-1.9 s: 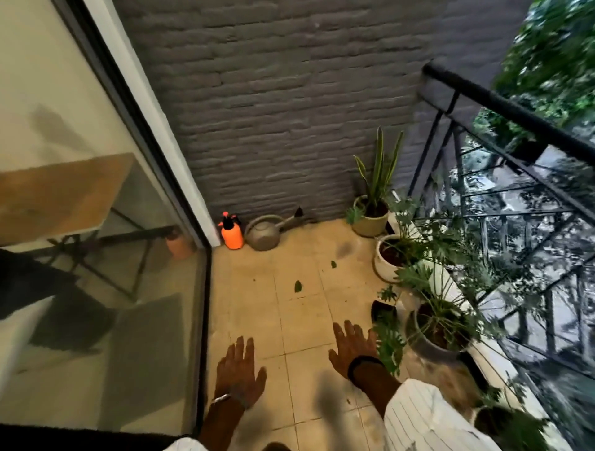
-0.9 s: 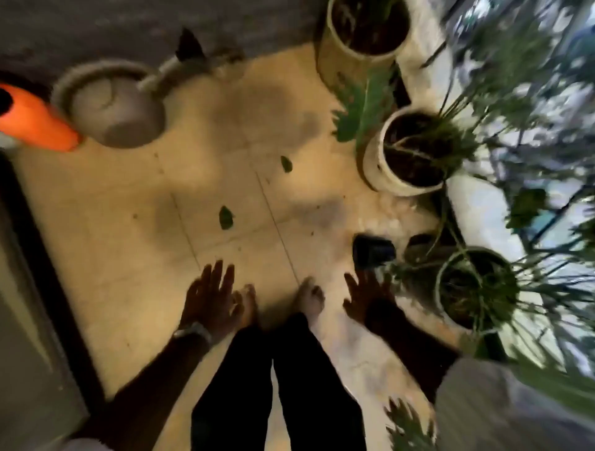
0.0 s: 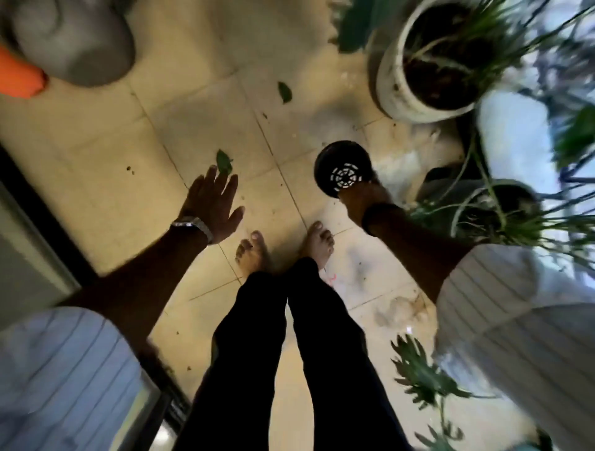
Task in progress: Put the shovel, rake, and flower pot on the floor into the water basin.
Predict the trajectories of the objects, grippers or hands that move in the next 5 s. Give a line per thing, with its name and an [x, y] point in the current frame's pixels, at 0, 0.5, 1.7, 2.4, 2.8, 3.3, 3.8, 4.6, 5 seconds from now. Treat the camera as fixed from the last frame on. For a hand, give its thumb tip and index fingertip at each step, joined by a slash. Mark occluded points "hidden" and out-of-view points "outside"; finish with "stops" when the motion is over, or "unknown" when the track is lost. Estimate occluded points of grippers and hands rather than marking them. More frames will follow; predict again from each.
small black plastic flower pot: [343, 169] hidden outside outside outside outside outside outside outside
left hand: [242, 204]/[231, 171] [119, 198]/[108, 57] outside outside outside outside outside outside outside

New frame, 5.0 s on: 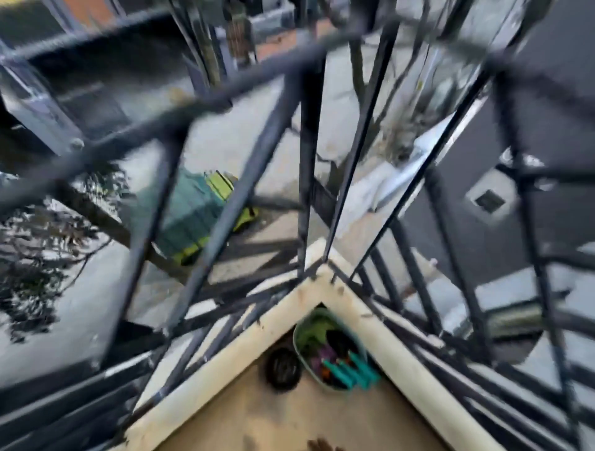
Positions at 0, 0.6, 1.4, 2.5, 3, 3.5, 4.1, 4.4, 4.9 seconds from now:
left hand: outside/[250, 418] outside unknown

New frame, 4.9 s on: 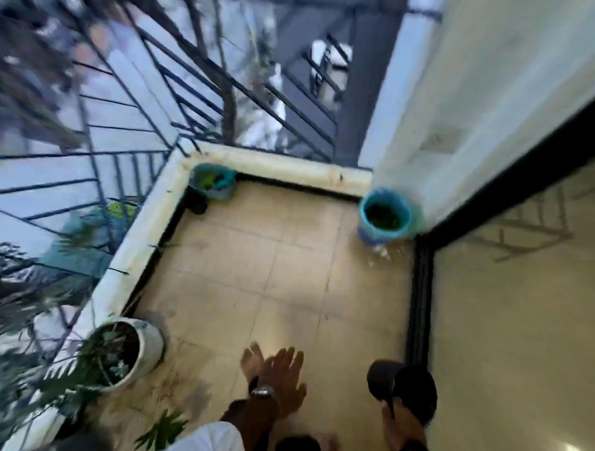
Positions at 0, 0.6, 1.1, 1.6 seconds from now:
small black plastic flower pot: [339, 336] [253, 218] [223, 192] [224, 202]

